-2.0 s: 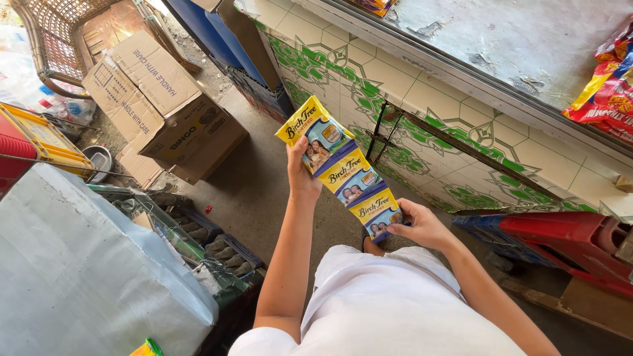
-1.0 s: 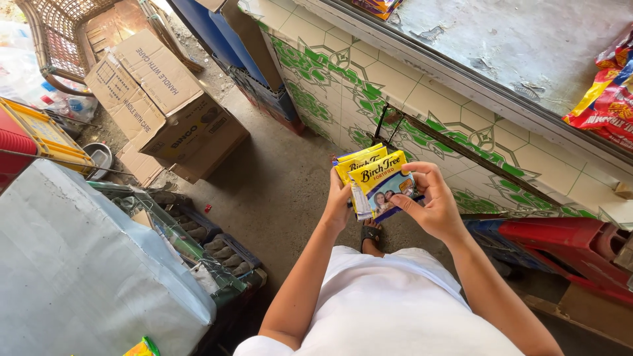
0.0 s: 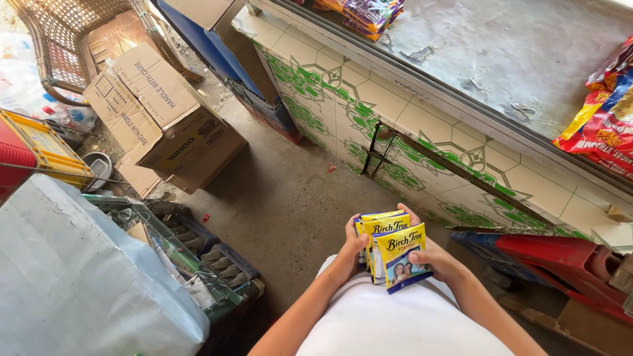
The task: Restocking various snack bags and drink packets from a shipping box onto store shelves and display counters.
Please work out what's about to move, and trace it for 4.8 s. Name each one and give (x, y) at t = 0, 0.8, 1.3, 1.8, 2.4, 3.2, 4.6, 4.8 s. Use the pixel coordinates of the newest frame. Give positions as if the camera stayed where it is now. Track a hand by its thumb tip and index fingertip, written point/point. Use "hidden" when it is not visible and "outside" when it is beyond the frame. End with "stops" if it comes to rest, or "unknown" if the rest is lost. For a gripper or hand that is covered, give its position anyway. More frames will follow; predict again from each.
yellow Birch Tree milk sachet strip: (394, 250) (405, 202) (400, 161) (357, 83) outside outside outside outside
left hand: (363, 236)/(359, 214) (404, 202)/(368, 172) (399, 159)/(370, 136) (336, 87)/(331, 65) (279, 111)/(289, 116) (264, 118)/(273, 123) (274, 118)/(282, 123) (275, 119)/(283, 124)
right hand: (411, 257)/(402, 206) (416, 210)/(414, 168) (411, 172)/(414, 134) (397, 106)/(384, 89) outside outside outside outside

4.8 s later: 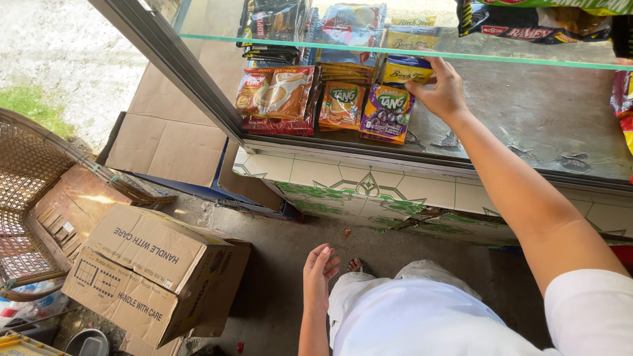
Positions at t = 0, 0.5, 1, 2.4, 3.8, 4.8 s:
yellow Birch Tree milk sachet strip: (408, 54) (408, 60) (384, 74) (384, 74) hidden hidden
left hand: (325, 250)/(329, 246) (331, 251)/(334, 247) (329, 249)/(332, 247) outside outside outside
right hand: (406, 82)/(419, 51) (408, 86)/(421, 61) (424, 131)/(445, 106) outside/(420, 354) outside unknown

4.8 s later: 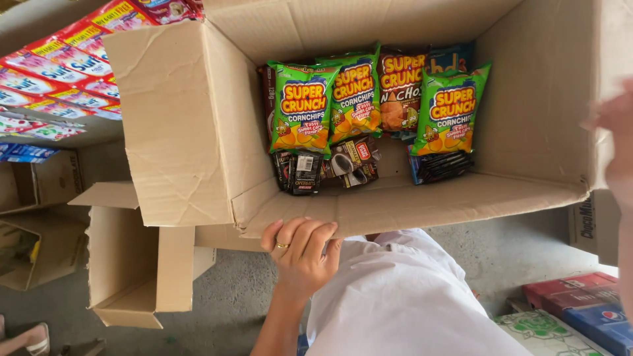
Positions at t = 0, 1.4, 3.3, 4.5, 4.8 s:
blue Nestea apple sachet strip: hidden (417, 162) hidden (567, 279) (567, 271)
green Super Crunch corn chips bag: (450, 111) (457, 89) (477, 140) hidden hidden
large open cardboard shipping box: (366, 119) (343, 118) (370, 123) (390, 59) (390, 59)
left hand: (337, 232)/(332, 227) (328, 226)/(325, 220) (385, 216)/(361, 196) (595, 205)/(612, 215) (610, 260)/(615, 263)

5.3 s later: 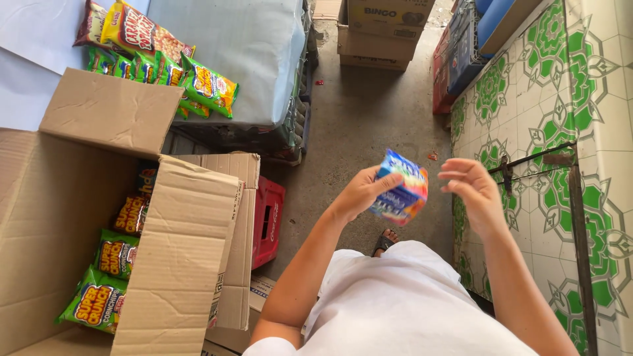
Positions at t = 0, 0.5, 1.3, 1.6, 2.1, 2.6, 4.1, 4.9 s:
blue Nestea apple sachet strip: (400, 188) (398, 232) (405, 213) (386, 175) (397, 170) (401, 172) (403, 179) (421, 167)
left hand: (394, 174)/(403, 178) (406, 232)/(402, 217) (350, 171)/(381, 180) (343, 149)/(344, 143) (373, 156)/(378, 152) (368, 167)/(378, 164) (382, 150)/(401, 144) (398, 188)/(400, 190)
right hand: (446, 184)/(444, 167) (402, 210)/(399, 214) (426, 233)/(418, 229) (434, 237)/(436, 230) (433, 207)/(429, 198) (419, 168)/(417, 163) (421, 191)/(426, 176) (441, 161)/(431, 160)

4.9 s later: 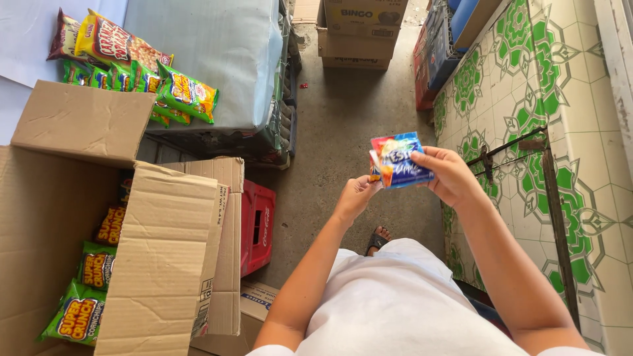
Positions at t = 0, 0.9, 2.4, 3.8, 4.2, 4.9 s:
blue Nestea apple sachet strip: (400, 161) (410, 158) (605, 117) outside outside outside
left hand: (379, 183)/(382, 185) (392, 179)/(391, 163) (509, 111)/(508, 113) (375, 137)/(372, 141) (361, 143)/(357, 147) (358, 157)/(355, 161)
right hand: (415, 153)/(407, 153) (422, 161)/(424, 157) (620, 121)/(626, 122) outside outside outside

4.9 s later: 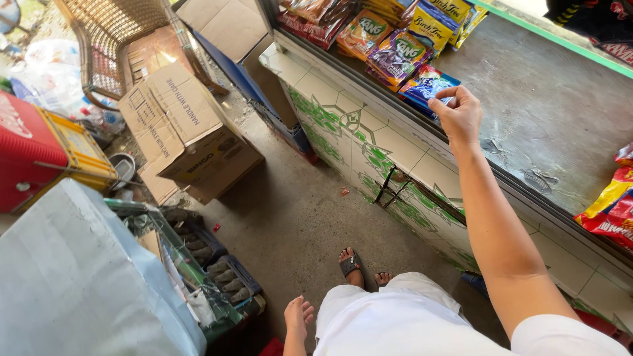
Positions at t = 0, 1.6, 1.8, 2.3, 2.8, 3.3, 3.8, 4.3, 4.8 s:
left hand: (301, 296)/(302, 296) outside outside outside outside outside outside outside outside

